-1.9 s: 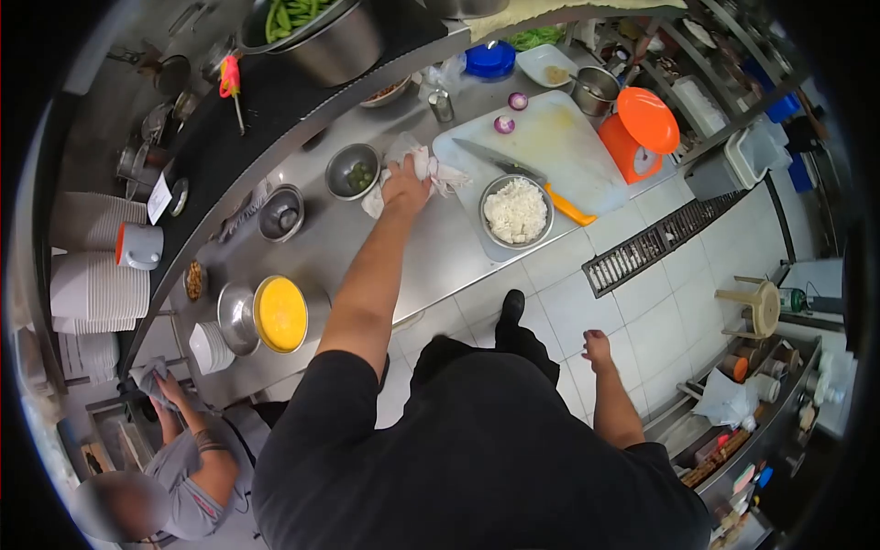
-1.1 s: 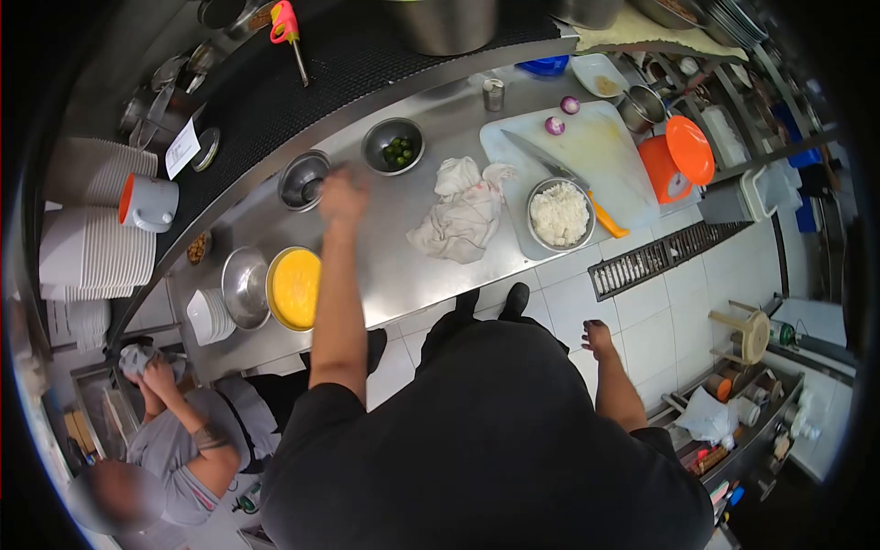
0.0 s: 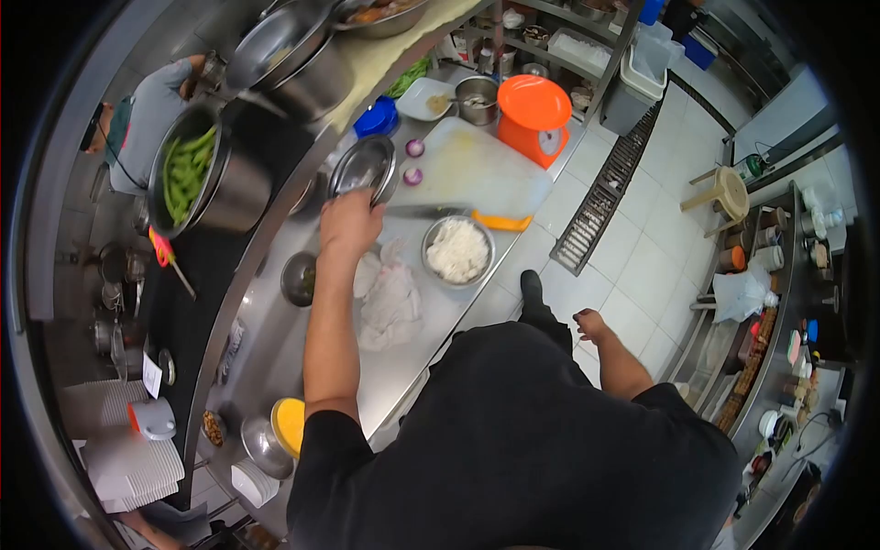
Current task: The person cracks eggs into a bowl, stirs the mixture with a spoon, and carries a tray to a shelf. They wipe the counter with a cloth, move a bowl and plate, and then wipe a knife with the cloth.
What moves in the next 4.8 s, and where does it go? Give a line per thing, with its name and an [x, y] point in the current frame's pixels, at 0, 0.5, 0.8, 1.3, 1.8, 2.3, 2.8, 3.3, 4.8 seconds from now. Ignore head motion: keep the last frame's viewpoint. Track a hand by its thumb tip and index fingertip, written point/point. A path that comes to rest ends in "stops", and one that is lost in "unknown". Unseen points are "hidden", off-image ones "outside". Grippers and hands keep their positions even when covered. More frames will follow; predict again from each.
small empty steel bowl: [363, 170] [413, 91] [418, 94] stops
clear plastic bag: [344, 146] [344, 146] hidden hidden hidden [350, 141] [474, 112] [659, 99] [642, 72]
left hand: [379, 206]/[371, 202] [427, 105]/[422, 102] [430, 115]/[419, 97] [367, 220]/[347, 207] [347, 166]/[338, 159] [342, 153]/[339, 148] [467, 141]/[451, 128] [651, 115]/[648, 104] [658, 137]/[650, 150]
right hand: [571, 317]/[573, 317] [624, 294]/[623, 297] [625, 277]/[624, 280] [579, 235]/[578, 236] [612, 279]/[613, 279] [632, 352]/[631, 355] [655, 227]/[651, 231] [668, 100]/[645, 101] [643, 84]/[642, 84]

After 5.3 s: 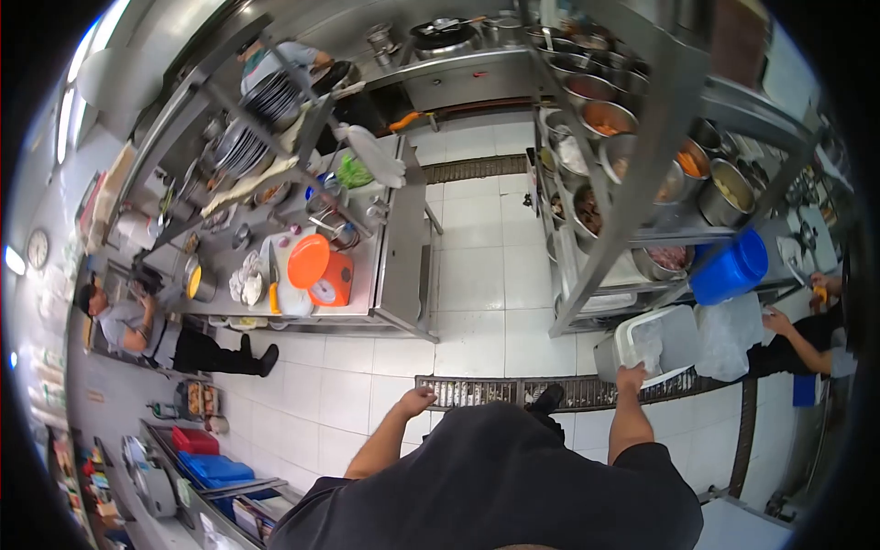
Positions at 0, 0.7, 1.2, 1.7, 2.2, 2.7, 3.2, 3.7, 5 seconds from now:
white cloth with red print: [269, 278] [269, 278] [269, 278] [269, 278] [269, 278] [269, 278] [269, 278] [269, 278] [230, 267]
white cloth: hidden hidden hidden hidden [235, 261] [232, 250] [201, 259] [195, 308] [171, 299]
stained white rag: hidden hidden hidden hidden hidden [272, 277] [272, 277] [272, 277] [223, 268]
left hand: [437, 396]/[433, 392] [360, 452]/[364, 454] [342, 460]/[346, 463] [273, 392]/[278, 395] [222, 299]/[221, 295] [224, 287]/[227, 291] [216, 302]/[219, 297] [198, 305]/[203, 308] [165, 297]/[170, 300]
right hand: [624, 368]/[644, 363] [378, 377]/[373, 357] [272, 374]/[267, 366] [224, 338]/[226, 337] [239, 262]/[244, 252] [231, 242]/[240, 237] [206, 244]/[210, 238] [187, 301]/[193, 295] [192, 267]/[195, 264]

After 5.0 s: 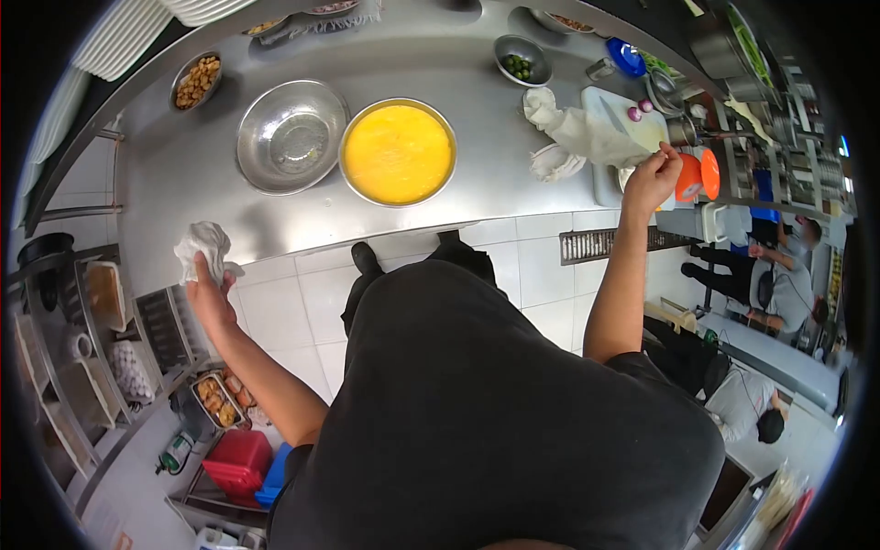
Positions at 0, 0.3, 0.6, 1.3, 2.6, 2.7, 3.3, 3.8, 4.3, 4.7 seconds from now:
white cloth with red print: [571, 126] [543, 129] [546, 129] [540, 122] stops
white cloth: [206, 250] [210, 235] [194, 239] [167, 265] [395, 225] [425, 229] [542, 179] stops
stained white rag: [622, 143] [563, 164] [564, 165] [563, 160] [563, 160] [563, 160] hidden hidden hidden hidden
steel bowl of chopped red onion: [330, 5] [330, 5] [330, 5] [330, 5] [330, 5] [330, 5] [330, 5] [330, 5] outside outside
left hand: [198, 252]/[207, 252] [204, 238]/[200, 247] [166, 242]/[173, 245] [125, 270]/[134, 253] [323, 240]/[328, 223] [365, 244]/[371, 229] [245, 224]/[239, 200] [215, 222]/[189, 221] [218, 215]/[194, 215] [219, 215]/[196, 215]
right hand: [661, 152]/[660, 145] [558, 190]/[571, 180] [540, 192]/[559, 181] [427, 125]/[426, 107] [419, 249]/[415, 220] [463, 254]/[458, 226] [513, 152]/[529, 123] [373, 61]/[383, 50] [349, 4]/[357, 9] [366, 2]/outside

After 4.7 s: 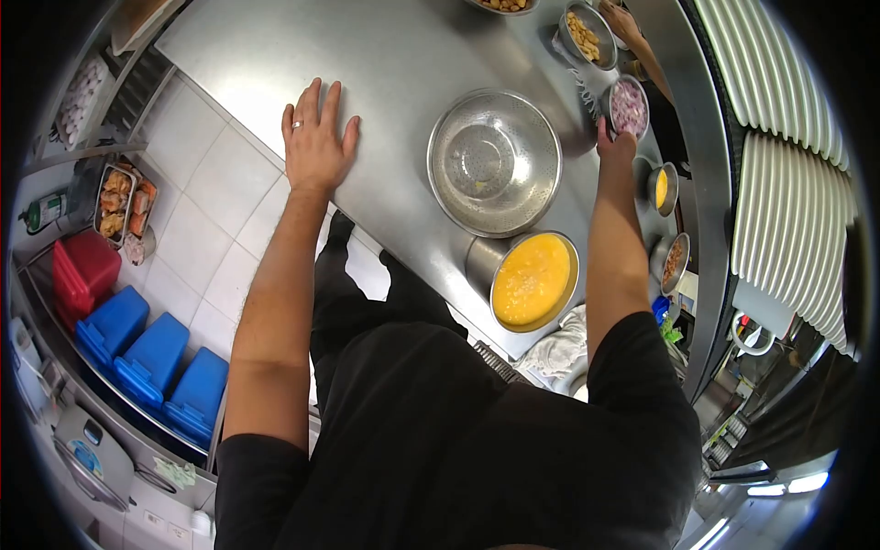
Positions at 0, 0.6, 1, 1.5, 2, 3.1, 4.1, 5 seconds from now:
white towel: [588, 91] [588, 91] [588, 91] [588, 91] [593, 68] [614, 415] [599, 359] [619, 378]
steel bowl of chopped red onion: [627, 107] [636, 197] stops
steel bowl of golden food pieces: [586, 37] [586, 37] [585, 36] [519, 55] [506, 56] stops
left hand: [355, 117]/[338, 84] [351, 118]/[337, 85] [353, 115]/[336, 83] [350, 117]/[335, 86] [352, 116]/[336, 86] [362, 131]/[345, 98] [572, 355]/[581, 340] [624, 370]/[627, 360]
right hand: [623, 126]/[621, 117] [611, 161]/[596, 159] [589, 52]/[577, 50] [541, 82]/[532, 82] [597, 102]/[604, 104] [634, 413]/[633, 399] [582, 369]/[583, 370] [587, 374]/[597, 370]

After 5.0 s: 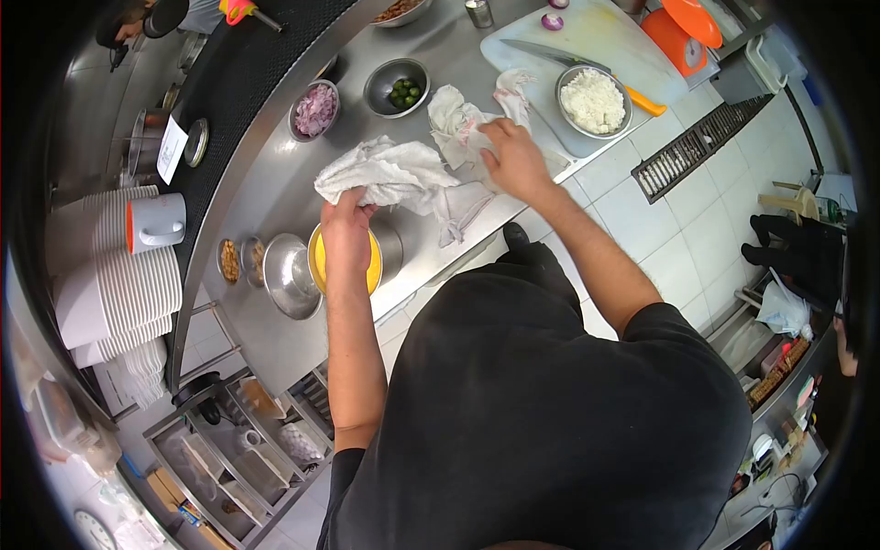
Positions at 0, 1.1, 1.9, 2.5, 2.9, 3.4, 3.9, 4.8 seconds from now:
white cloth with red print: [457, 126] [457, 126] [457, 126] [452, 123] [457, 80] [486, 61] [403, 134] [321, 386]
stained white rag: [516, 96] [511, 108] [523, 106] [513, 155] stops
white towel: [385, 173] [380, 167] [361, 190] [359, 206] [396, 182] [417, 208] stops
left hand: [356, 186]/[359, 170] [367, 188]/[363, 160] [344, 206]/[341, 179] [341, 201]/[341, 188] [387, 176]/[391, 165] [476, 89]/[459, 69] [248, 148]/[253, 188] [252, 434]/[262, 434]
right hand: [484, 149]/[482, 130] [517, 135]/[524, 127] [527, 68]/[543, 73] [464, 123]/[460, 109] [460, 50]/[456, 46] outside [418, 84]/[431, 32] [347, 420]/[331, 404]

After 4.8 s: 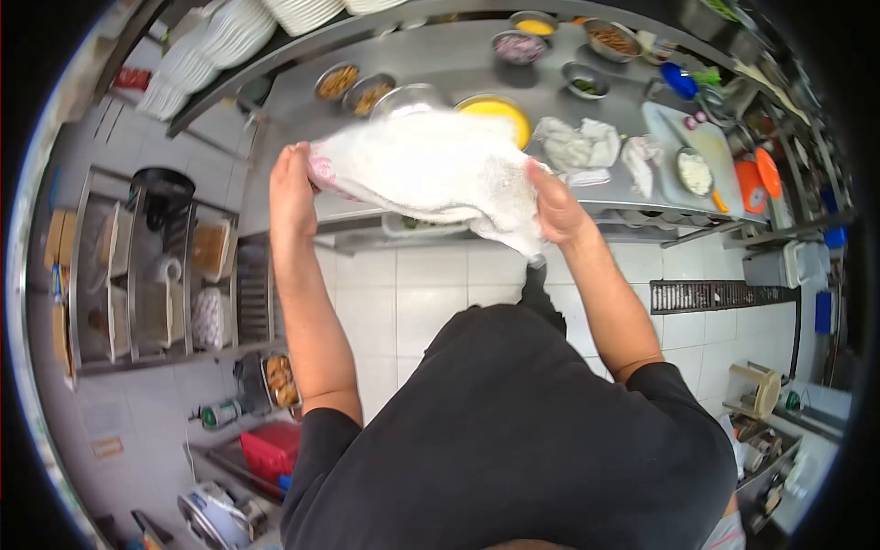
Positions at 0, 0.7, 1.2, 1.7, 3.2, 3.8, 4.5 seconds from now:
white cloth with red print: [429, 168] [324, 215] [317, 194] [298, 202] [280, 160] [294, 141] [396, 59]
left hand: [300, 145]/[310, 156] [209, 232]/[196, 212] [201, 199]/[194, 185] [192, 223]/[188, 214] [190, 204]/[193, 200] [206, 182]/[209, 173] [311, 57]/[316, 56]
right hand: [529, 157]/[485, 155] [418, 147]/[408, 135] [409, 127]/[407, 132] [372, 129]/[394, 105] [357, 54]/[358, 42] [377, 48]/[379, 43] [494, 26]/[494, 21]

